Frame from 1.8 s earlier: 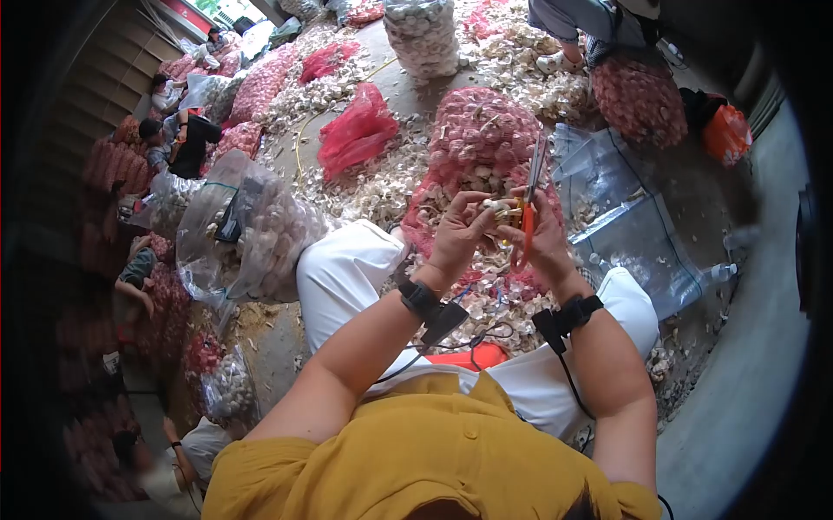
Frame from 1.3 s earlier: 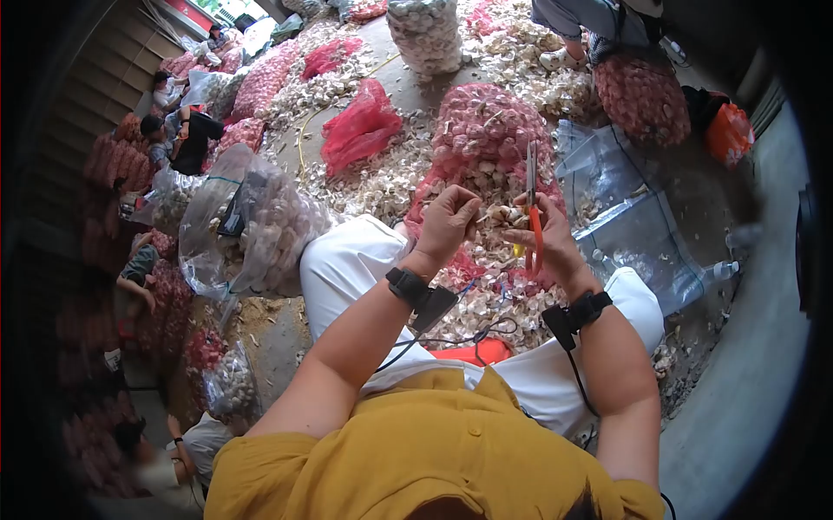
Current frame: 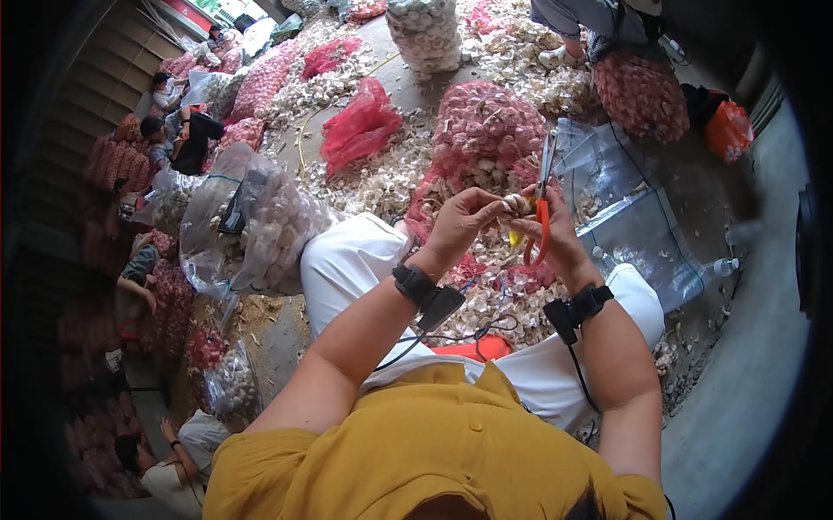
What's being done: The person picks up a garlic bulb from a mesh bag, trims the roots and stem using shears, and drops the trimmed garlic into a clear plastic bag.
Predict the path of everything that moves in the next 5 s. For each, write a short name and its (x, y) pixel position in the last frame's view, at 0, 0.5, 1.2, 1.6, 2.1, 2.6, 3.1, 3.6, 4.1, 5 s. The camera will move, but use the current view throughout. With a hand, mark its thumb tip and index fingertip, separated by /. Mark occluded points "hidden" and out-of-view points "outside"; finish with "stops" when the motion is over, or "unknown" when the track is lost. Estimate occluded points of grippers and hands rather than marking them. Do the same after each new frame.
orange and yellow shears: (541, 201) (546, 200) (532, 217) (534, 206) (532, 202) (539, 202) (531, 204) (536, 208) (528, 215) (539, 206)
garlic bulb: (517, 205) (520, 210) (510, 224) (515, 210) (506, 194) (513, 206) (511, 212) (507, 216) (508, 222) (506, 226)
left hand: (496, 203)/(502, 201) (491, 206)/(492, 205) (507, 207)/(506, 213) (492, 212)/(500, 207) (494, 192)/(499, 181) (502, 194)/(504, 195) (505, 207)/(512, 197) (496, 209)/(499, 210) (514, 224)/(515, 213) (509, 230)/(513, 223)
right hand: (515, 220)/(525, 193) (516, 227)/(527, 192) (507, 240)/(520, 198) (509, 227)/(525, 194) (503, 227)/(530, 187) (511, 226)/(526, 192) (508, 230)/(521, 196) (512, 236)/(524, 197) (509, 238)/(520, 202) (520, 236)/(526, 197)

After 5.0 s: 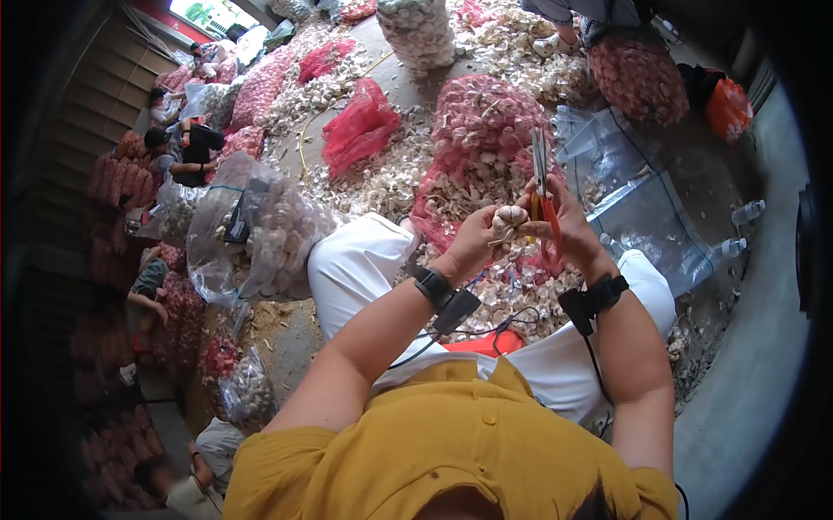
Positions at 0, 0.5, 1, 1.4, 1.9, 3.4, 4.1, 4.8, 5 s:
orange and yellow shears: (541, 196) (541, 196) (536, 197) (542, 196) (547, 192) (547, 177) (554, 182) (552, 187) (542, 187)
garlic bulb: (510, 218) (513, 208) (509, 210) (516, 209) (513, 205) (511, 188) (517, 192) (516, 194) (505, 193)
left hand: (514, 222)/(517, 214) (501, 196)/(505, 199) (494, 189)/(498, 196) (499, 202)/(505, 208) (505, 214)/(500, 213) (484, 180)/(500, 185) (498, 191)/(504, 207) (516, 210)/(517, 193) (514, 202)/(518, 185)
right hand: (524, 228)/(527, 188) (517, 219)/(531, 184) (516, 226)/(525, 189) (522, 223)/(529, 187) (527, 217)/(533, 184) (531, 185)/(535, 171) (533, 191)/(543, 176) (534, 191)/(542, 180) (523, 196)/(530, 181)

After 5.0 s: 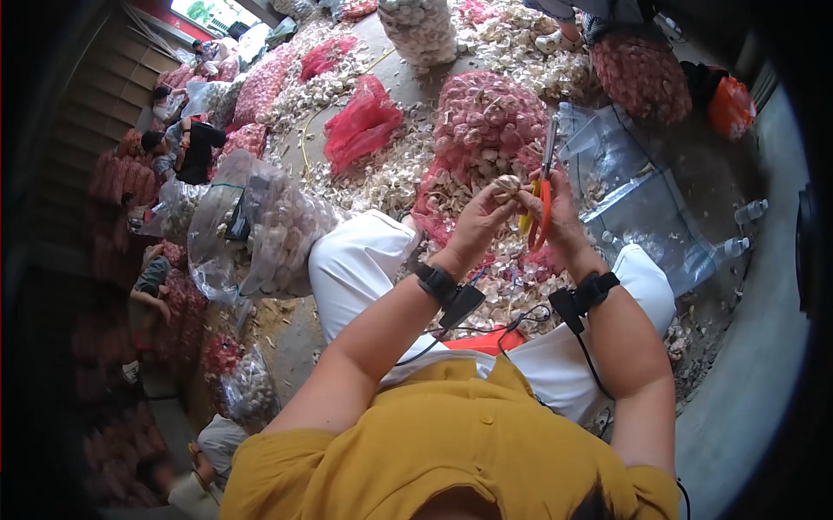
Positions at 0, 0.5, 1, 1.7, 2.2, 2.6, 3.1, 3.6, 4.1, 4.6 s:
orange and yellow shears: (543, 185) (520, 204) (519, 206) (539, 185) (543, 186) (544, 185) (535, 190) (537, 189) (543, 185) (563, 178)
garlic bulb: (505, 190) (472, 180) (482, 183) (497, 188) (515, 194) (514, 193) (507, 202) (509, 198) (517, 192) (529, 177)
left hand: (514, 200)/(518, 183) (498, 189)/(478, 162) (504, 198)/(488, 166) (506, 201)/(499, 169) (507, 185)/(516, 179) (511, 204)/(508, 177) (485, 188)/(487, 189) (504, 199)/(511, 186) (507, 202)/(509, 185) (501, 205)/(506, 217)
right hand: (524, 193)/(531, 179) (516, 218)/(516, 190) (518, 219)/(515, 195) (525, 192)/(522, 175) (523, 201)/(529, 176) (531, 193)/(531, 178) (522, 201)/(523, 184) (522, 211)/(528, 178) (522, 205)/(532, 178) (539, 191)/(549, 168)

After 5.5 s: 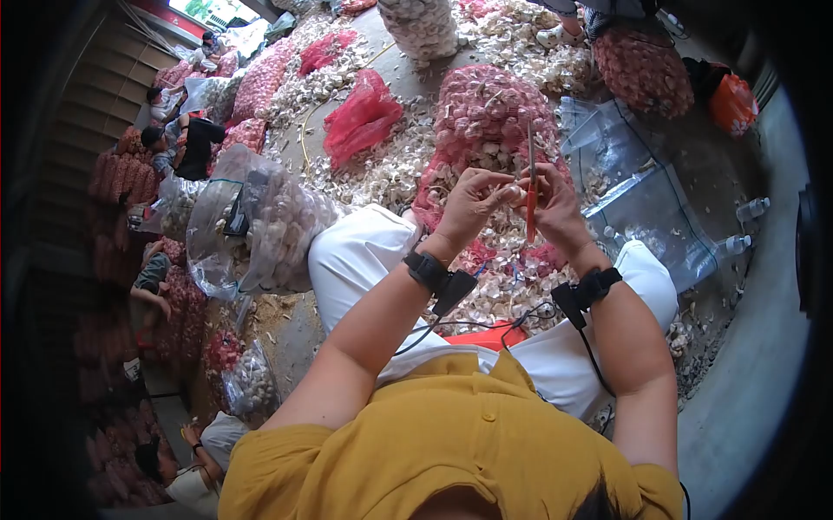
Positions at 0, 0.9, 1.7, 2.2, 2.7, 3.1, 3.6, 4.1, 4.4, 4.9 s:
orange and yellow shears: (532, 188) (533, 179) (548, 173) (528, 183) (561, 168) (582, 162) (577, 165) (564, 168) stops
garlic bulb: (515, 194) (501, 185) (467, 190) (204, 226) hidden hidden hidden hidden hidden hidden
left hand: (510, 191)/(509, 179) (500, 187)/(512, 178) (475, 197)/(478, 185) (220, 223)/(207, 216) (294, 195)/(289, 180) (485, 224)/(488, 216) (482, 222)/(478, 217) (491, 232)/(485, 223) (488, 229)/(484, 224) (504, 221)/(492, 215)
right hand: (517, 203)/(524, 174) (514, 194)/(526, 168) (532, 171)/(536, 164) (511, 194)/(517, 183) (542, 170)/(549, 160) (582, 156)/(570, 153) (579, 158)/(566, 163) (564, 161)/(554, 168) (561, 159)/(551, 164) (565, 163)/(557, 168)

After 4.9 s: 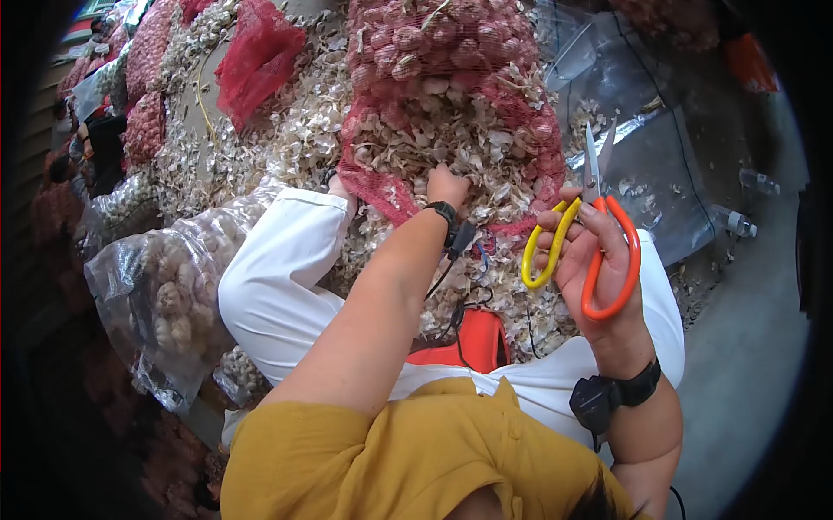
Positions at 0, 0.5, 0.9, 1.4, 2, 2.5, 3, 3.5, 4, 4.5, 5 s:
orange and yellow shears: (592, 205) (552, 207) (475, 283) (532, 257) (548, 260) (532, 265) (535, 262) (517, 267) (530, 264) (527, 259) (529, 281)
garlic bulb: hidden (417, 214) (436, 293) (460, 280) (463, 275) (464, 283) (457, 273) (449, 274) (471, 271) (445, 274) (440, 274)
left hand: (463, 180)/(446, 170) (440, 224)/(435, 197) (419, 274)/(458, 279) (483, 293)/(472, 250) (492, 277)/(472, 250) (465, 278)/(476, 251) (488, 279)/(479, 251) (484, 274)/(478, 259) (450, 258)/(470, 251) (478, 283)/(470, 256) (474, 259)/(468, 251)
right hand: (591, 206)/(569, 194) (519, 233)/(525, 196) (443, 312)/(458, 261) (495, 292)/(507, 242) (503, 292)/(520, 243) (497, 297)/(510, 246) (498, 292)/(512, 246) (485, 300)/(492, 255) (493, 298)/(505, 253) (494, 290)/(506, 247) (488, 302)/(520, 258)

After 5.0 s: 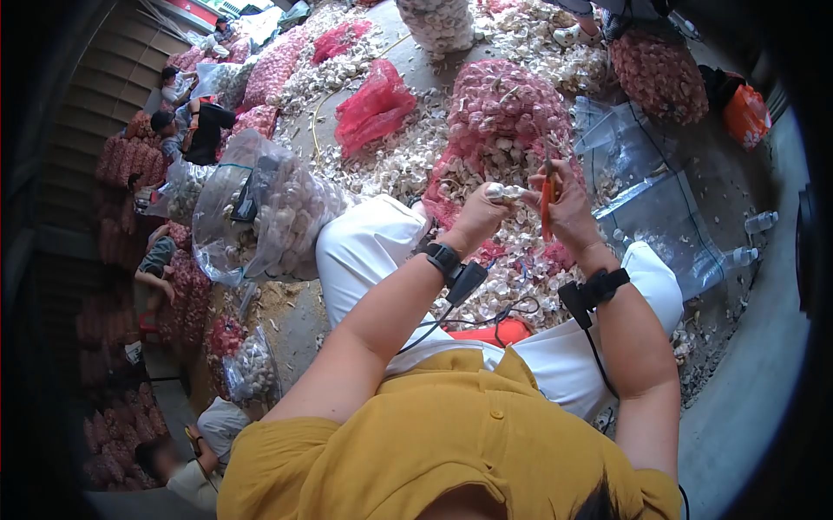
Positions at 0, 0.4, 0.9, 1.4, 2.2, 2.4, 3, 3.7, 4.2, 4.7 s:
orange and yellow shears: (547, 183) (540, 192) (541, 192) (534, 193) (538, 193) (558, 182) (540, 192) (548, 183) (550, 186) (570, 177)
garlic bulb: (498, 194) (511, 202) (516, 211) (513, 204) (493, 193) (468, 190) (522, 201) (522, 197) (525, 195) (528, 191)
left hand: (518, 200)/(515, 196) (537, 212)/(537, 208) (528, 230)/(523, 218) (521, 197)/(529, 202) (499, 187)/(501, 187) (473, 180)/(483, 180) (515, 191)/(528, 191) (512, 189)/(534, 192) (515, 180)/(530, 181) (519, 186)/(536, 196)
right hand: (525, 191)/(541, 174) (524, 201)/(533, 183) (527, 203)/(534, 181) (524, 201)/(530, 181) (531, 204)/(533, 180) (546, 192)/(552, 171) (524, 201)/(535, 180) (527, 199)/(537, 177) (531, 196)/(542, 175) (549, 187)/(557, 169)

